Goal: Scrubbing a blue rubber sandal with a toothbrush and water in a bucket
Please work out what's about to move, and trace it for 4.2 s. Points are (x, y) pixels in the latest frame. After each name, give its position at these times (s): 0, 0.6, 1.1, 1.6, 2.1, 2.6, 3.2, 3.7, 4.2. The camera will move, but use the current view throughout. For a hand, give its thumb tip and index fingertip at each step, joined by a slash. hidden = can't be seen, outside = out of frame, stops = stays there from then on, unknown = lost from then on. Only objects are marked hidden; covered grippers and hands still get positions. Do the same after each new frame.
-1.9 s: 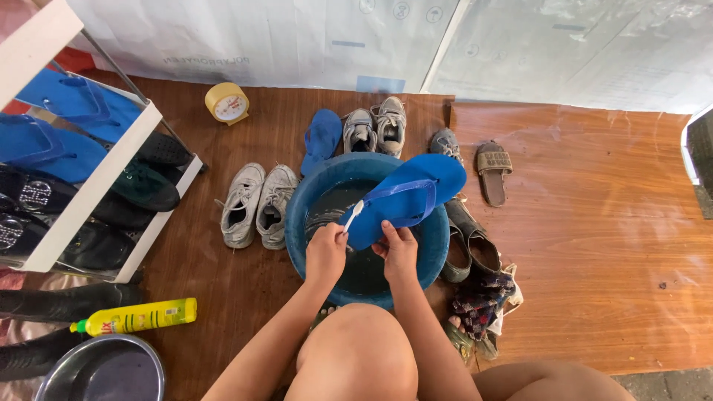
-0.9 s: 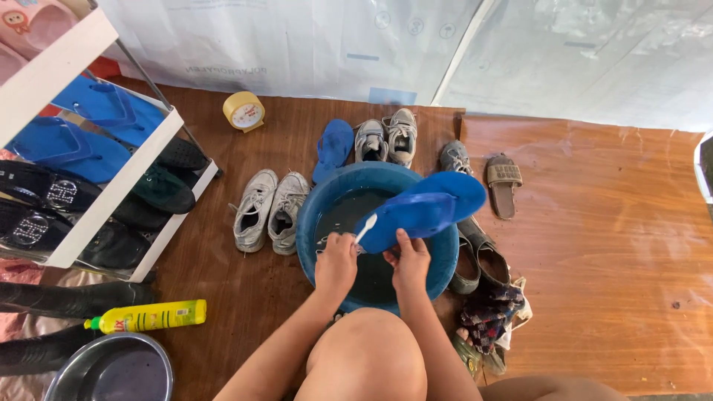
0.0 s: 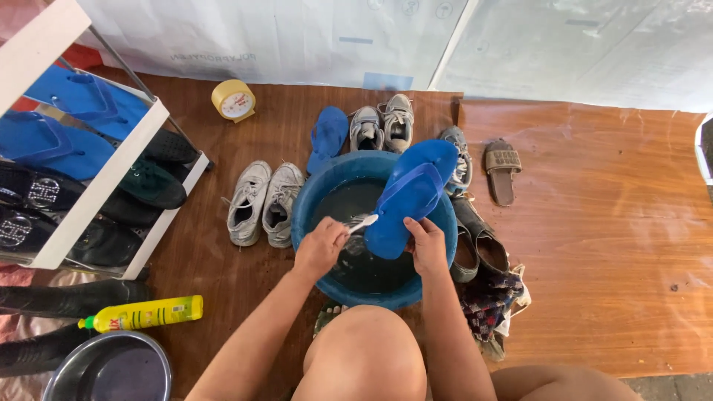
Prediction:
white toothbrush: (359, 226) (365, 234) (364, 236) (359, 230) (362, 227) (375, 230) (383, 255) stops
left hand: (348, 234)/(344, 238) (353, 241)/(348, 244) (355, 244)/(348, 247) (351, 242)/(351, 244) (352, 240)/(351, 244) (363, 239)/(359, 244) (370, 262)/(364, 266) stops

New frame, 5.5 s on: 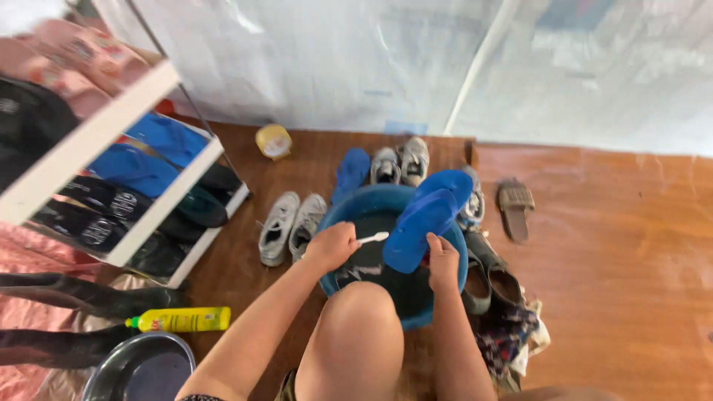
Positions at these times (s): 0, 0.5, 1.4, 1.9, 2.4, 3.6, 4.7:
blue rubber flip-flop: (427, 219) (400, 197) (370, 198) (398, 217) (410, 210) (395, 219) (402, 217)
white toothbrush: (369, 239) hidden hidden (354, 228) (374, 226) (389, 228) (386, 240)
left hand: (357, 244)/(347, 246) (388, 226)/(363, 229) (369, 223)/(357, 222) (354, 240)/(344, 232) (358, 234)/(359, 237) (375, 234)/(374, 239) (372, 243)/(370, 250)
right hand: (428, 233)/(430, 237) (410, 211)/(407, 222) (400, 214)/(389, 214) (409, 218)/(415, 217) (416, 218)/(433, 210) (415, 222)/(416, 218) (414, 233)/(424, 214)

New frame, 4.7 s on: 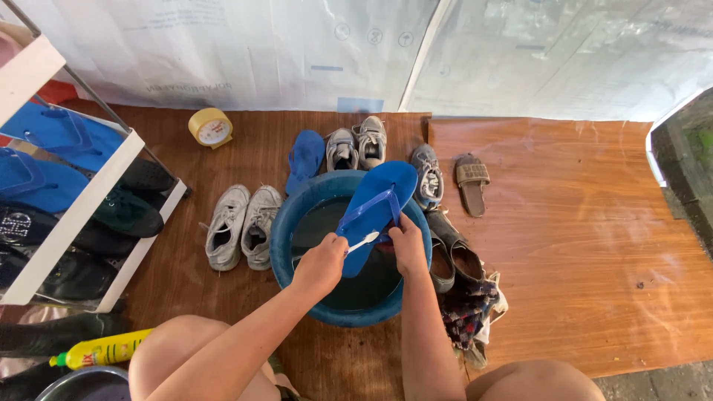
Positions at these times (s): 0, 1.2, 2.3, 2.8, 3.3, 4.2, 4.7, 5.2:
blue rubber flip-flop: (373, 214) (391, 211) (383, 209) (376, 209) (377, 209) (373, 207) (371, 212) (383, 217)
white toothbrush: (360, 244) (355, 230) (345, 209) (346, 221) (342, 212) (362, 225) (374, 238) (359, 213)
left hand: (344, 249)/(342, 256) (337, 241)/(340, 241) (333, 222)/(334, 227) (337, 235)/(335, 232) (333, 227)/(333, 228) (350, 240)/(347, 241) (359, 250)/(355, 251) (347, 233)/(347, 229)
right hand: (388, 232)/(396, 208) (406, 228)/(419, 206) (391, 233)/(410, 207) (385, 224)/(403, 208) (381, 230)/(394, 210) (376, 235)/(388, 210) (380, 237)/(390, 211) (391, 237)/(400, 211)

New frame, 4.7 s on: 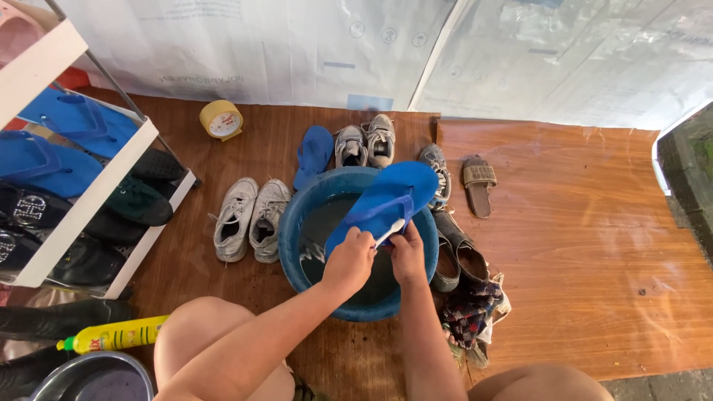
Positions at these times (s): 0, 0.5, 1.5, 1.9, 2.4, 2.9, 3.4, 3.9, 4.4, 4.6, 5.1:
blue rubber flip-flop: (381, 211) (393, 216) (386, 226) (371, 243) (390, 230) (386, 231) (369, 247) (364, 250) (362, 253) (361, 251) (358, 246)
white toothbrush: (385, 235) (372, 210) (370, 231) (343, 193) (360, 225) (359, 228) (354, 209) (355, 206) (346, 193) (354, 202) (337, 191)
left hand: (370, 246)/(366, 247) (359, 229)/(359, 225) (346, 231)/(338, 241) (328, 203)/(323, 211) (343, 228)/(334, 237) (344, 231)/(335, 235) (341, 214)/(333, 224) (341, 211)/(332, 222) (337, 204)/(327, 214) (345, 215)/(332, 221) (327, 204)/(318, 211)
right hand: (389, 235)/(400, 211) (401, 236)/(410, 211) (395, 231)/(402, 222) (382, 243)/(389, 234) (400, 231)/(407, 222) (397, 234)/(402, 221) (380, 247)/(381, 238) (376, 250)/(373, 239) stops

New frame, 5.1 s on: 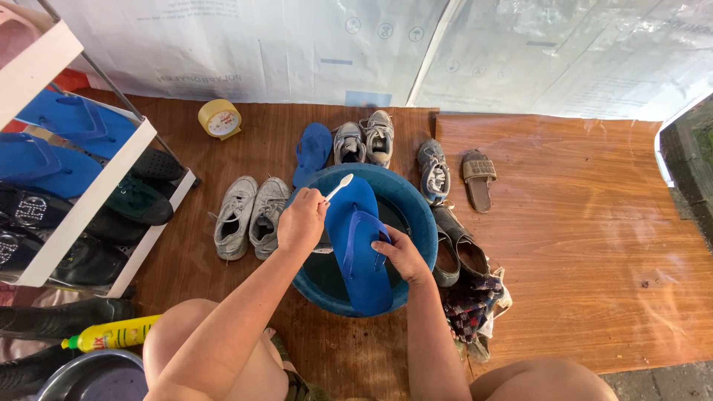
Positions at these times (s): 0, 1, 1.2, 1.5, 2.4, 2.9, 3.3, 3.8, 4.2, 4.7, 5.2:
blue rubber flip-flop: (358, 245) (357, 238) (357, 238) (351, 238) (351, 226) (335, 222) (322, 215) (319, 210) (324, 210) (343, 219) (348, 219)
white toothbrush: (335, 190) (347, 209) (345, 206) (353, 203) (372, 217) (373, 228) (396, 230) (374, 237) (378, 190) (383, 196) (381, 223)
left hand: (326, 203)/(317, 210) (333, 217)/(328, 225) (331, 216)/(327, 223) (340, 213)/(335, 220) (352, 235)/(351, 231) (327, 211)/(310, 203) (306, 199)/(293, 196) (303, 193)/(291, 191) (306, 195)/(296, 190) (324, 201)/(316, 190) (331, 202)/(321, 191)
right hand: (372, 246)/(371, 237) (370, 238)/(369, 226) (368, 238)/(370, 219) (359, 238)/(380, 204) (363, 223)/(358, 225) (378, 218)/(373, 214) (386, 237)/(388, 238) (369, 243)/(375, 246) (387, 210)/(381, 189) (411, 201)/(388, 189) (398, 227)/(381, 216)

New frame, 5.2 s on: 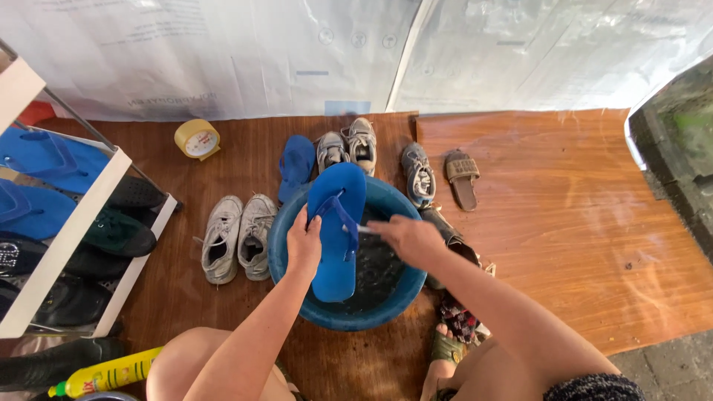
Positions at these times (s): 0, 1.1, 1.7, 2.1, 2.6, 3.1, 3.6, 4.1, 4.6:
blue rubber flip-flop: (335, 231) (339, 250) (339, 243) (319, 226) (321, 224) (328, 226) (309, 209) (326, 224) (318, 214)
white toothbrush: (369, 231) (376, 226) (378, 205) (362, 251) (360, 244) (359, 238) (358, 245) (355, 237) (353, 238)
left hand: (316, 216)/(305, 206) (322, 230)/(313, 220) (318, 224)/(307, 216) (298, 211)/(285, 207) (297, 216)/(284, 213) (304, 213)/(291, 210) (283, 210)/(275, 206) (302, 216)/(292, 212) (292, 211)/(280, 207)
right hand: (386, 232)/(368, 223) (389, 234)/(385, 228) (393, 217)/(388, 207) (381, 254)/(371, 250) (371, 258)/(366, 252) (368, 251)/(363, 250) (371, 262)/(370, 260) (368, 253)/(365, 245) (368, 254)/(367, 251)

